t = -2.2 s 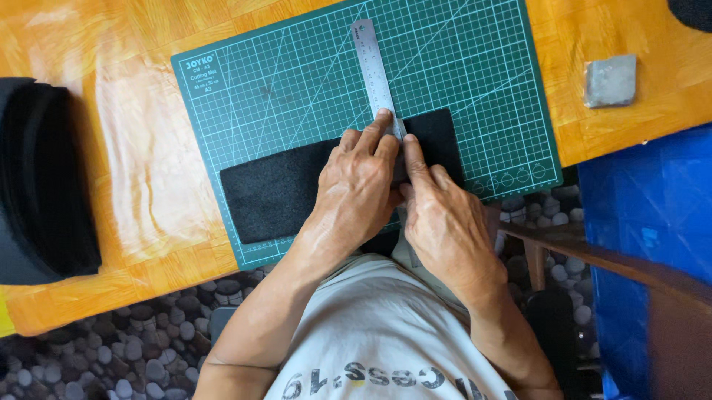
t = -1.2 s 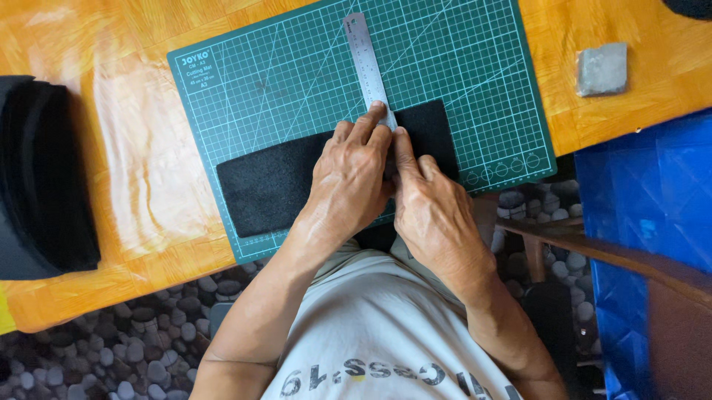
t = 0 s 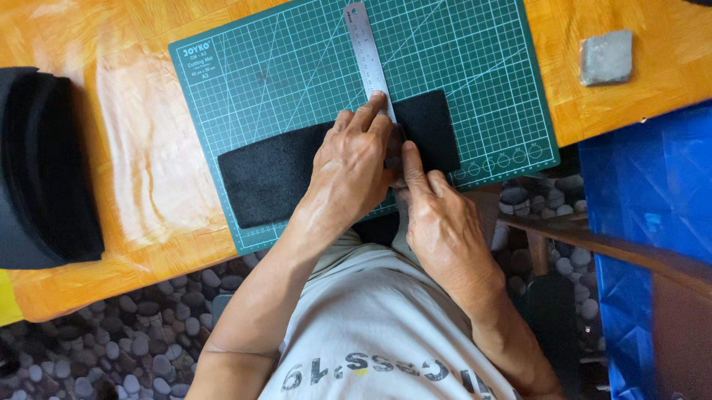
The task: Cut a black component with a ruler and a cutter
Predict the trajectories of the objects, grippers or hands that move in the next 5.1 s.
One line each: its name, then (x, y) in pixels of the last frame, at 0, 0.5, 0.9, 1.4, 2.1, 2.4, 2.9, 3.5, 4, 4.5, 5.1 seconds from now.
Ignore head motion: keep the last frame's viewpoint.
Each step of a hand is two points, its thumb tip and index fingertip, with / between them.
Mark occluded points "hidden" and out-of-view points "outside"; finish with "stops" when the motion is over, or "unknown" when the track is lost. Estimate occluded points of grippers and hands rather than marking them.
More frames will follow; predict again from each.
red utility cutter: (403, 142) (407, 160) (412, 172) (417, 188) (454, 208) (455, 132) (452, 129) (411, 141) (401, 120) stops
steel ruler: (387, 112) (390, 116) (393, 122) (392, 123) (391, 125) (391, 127) (390, 128) (389, 120) (388, 115) stops
left hand: (385, 180)/(383, 134) (391, 179)/(385, 134) (400, 183)/(385, 134) (397, 184)/(385, 132) (396, 187)/(384, 142) (397, 187)/(385, 131) (395, 188)/(388, 149) (393, 177)/(385, 132) (396, 179)/(387, 129) (393, 177)/(385, 130) (389, 180)/(385, 131)
right hand: (406, 196)/(406, 145) (408, 210)/(409, 163) (412, 224)/(413, 175) (418, 243)/(419, 193) (448, 241)/(463, 182) (424, 156)/(472, 100) (426, 155)/(471, 88) (407, 167)/(415, 112) (400, 171)/(404, 118) stops

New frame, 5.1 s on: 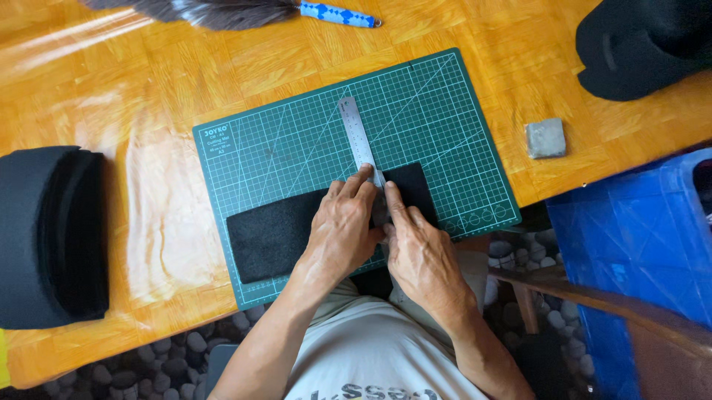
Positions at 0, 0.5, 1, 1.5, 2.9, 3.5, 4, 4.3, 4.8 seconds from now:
red utility cutter: (384, 183) (382, 184) (383, 192) (394, 214) (388, 213) (398, 237) (416, 205) (419, 206) (423, 224)
steel ruler: (375, 181) (374, 181) (373, 182) (375, 187) (375, 187) (377, 190) stops
right hand: (389, 229)/(387, 184) (388, 228)/(385, 186) (391, 237)/(386, 194) (400, 253)/(395, 208) (396, 256)/(389, 211) (402, 287)/(400, 237) (404, 225)/(423, 185) (407, 224)/(421, 187) (397, 245)/(420, 213)

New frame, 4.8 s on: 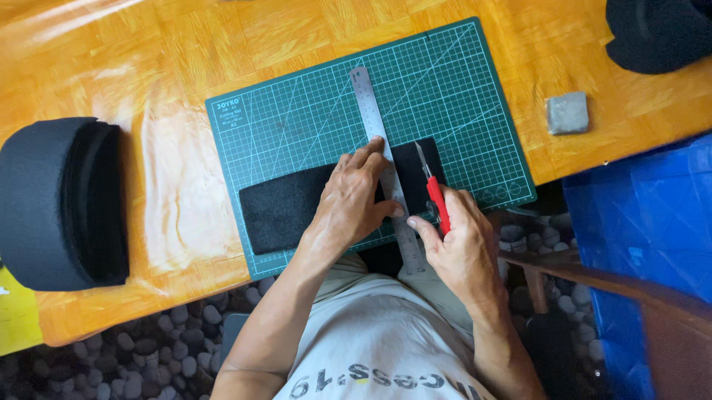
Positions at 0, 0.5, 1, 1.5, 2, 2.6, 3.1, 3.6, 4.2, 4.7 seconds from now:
red utility cutter: (436, 199) (436, 234) (435, 232) (434, 234) (414, 189) (395, 162) (396, 169) (405, 198) (414, 224) (461, 202)
left hand: (402, 216)/(386, 168) (404, 215)/(388, 169) (406, 215)/(390, 169) (404, 216)/(389, 170) (402, 215)/(388, 168) (388, 210)/(385, 169) (392, 212)/(385, 168) (400, 215)/(387, 174) (404, 217)/(389, 173) (397, 219)/(385, 180)
right hand: (409, 220)/(433, 189) (408, 253)/(431, 242) (411, 248)/(432, 245) (409, 249)/(430, 242) (404, 201)/(406, 155) (396, 201)/(398, 156) (402, 213)/(399, 168) (411, 243)/(406, 198) (419, 270)/(413, 224) (425, 219)/(478, 174)

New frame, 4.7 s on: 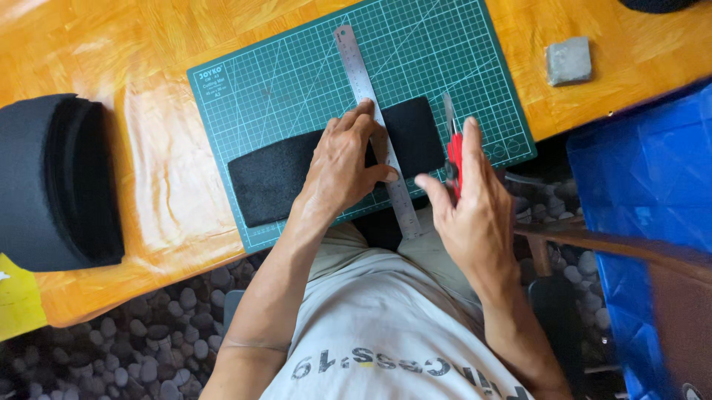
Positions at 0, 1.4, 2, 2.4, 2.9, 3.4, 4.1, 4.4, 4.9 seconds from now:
red utility cutter: (455, 156) (422, 117) (399, 135) (386, 117) (388, 134) (435, 144) (417, 127) (416, 134) (416, 134)
left hand: (391, 183)/(377, 143) (397, 176)/(378, 128) stops
right hand: (418, 178)/(471, 123) (393, 152)/(416, 109) (396, 160)/(397, 115) (391, 165)/(389, 121) (403, 186)/(395, 138) (418, 167)/(448, 106) (403, 152)/(417, 103) (398, 162)/(414, 113) (395, 163)/(413, 112)

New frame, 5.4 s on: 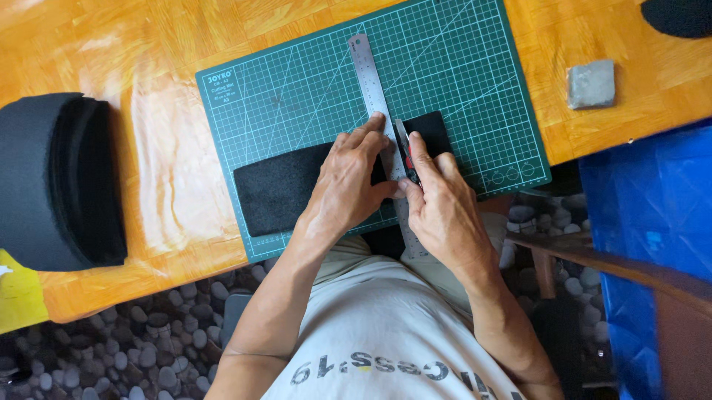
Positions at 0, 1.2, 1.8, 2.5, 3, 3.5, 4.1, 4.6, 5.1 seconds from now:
red utility cutter: (408, 158) (433, 169) (435, 41) (400, 91) stops
long black fabric strip: (304, 188) (304, 188) (304, 188) (301, 189) (337, 158) (336, 170) (306, 190) (294, 181) (285, 156)
small black fabric offcut: hidden (421, 147) (449, 33) (447, 62) stops
steel ruler: (389, 146) (391, 146) (388, 147) (385, 144) (378, 97) (317, 121) stops
feather duster with blue handle: hidden hidden hidden hidden hidden outside (326, 122) (278, 138) (336, 45)
left hand: (398, 192)/(388, 146) (405, 197)/(388, 149) (400, 196)/(388, 146) (385, 199)/(368, 161) (323, 211)/(292, 167) (302, 194)/(282, 171) (267, 192)/(248, 192) (244, 205)/(241, 194) (250, 191)/(235, 188)
right hand: (405, 183)/(412, 134) (419, 182)/(433, 140) (422, 73)/(443, 31) (374, 146)/(377, 116) (346, 78)/(341, 65) outside (424, 179)/(390, 148) (410, 188)/(356, 162) (422, 155)/(392, 113)

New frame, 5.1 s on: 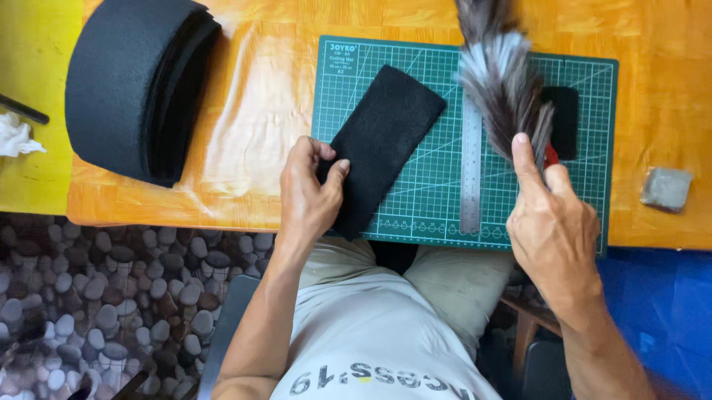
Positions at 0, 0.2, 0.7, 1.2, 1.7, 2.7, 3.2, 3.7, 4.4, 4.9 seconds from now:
long black fabric strip: (376, 147) (385, 194) (357, 110) (361, 102) (358, 113) (356, 123) (376, 122) (375, 95) (384, 87) (370, 140)
feather duster with blue handle: (497, 69) (425, 111) (447, 99) (369, 163) (493, 43) (431, 77) (431, 69) (372, 137) (548, 50) (403, 133)
left hand: (345, 166)/(334, 159) (362, 165)/(347, 138) (367, 149)/(341, 122) (366, 181)/(347, 164) (354, 179)/(344, 149) (327, 177)/(307, 133) (357, 140)/(358, 125) (368, 171)/(364, 160) (351, 120)/(354, 105) (345, 161)/(334, 148)
right hand: (523, 195)/(513, 148) (498, 207)/(494, 166) (508, 205)/(494, 168) (486, 186)/(448, 154) (522, 153)/(510, 106) (493, 171)/(477, 127) (503, 173)/(495, 133) (491, 199)/(453, 166) (575, 158)/(587, 113) (509, 192)/(476, 155)

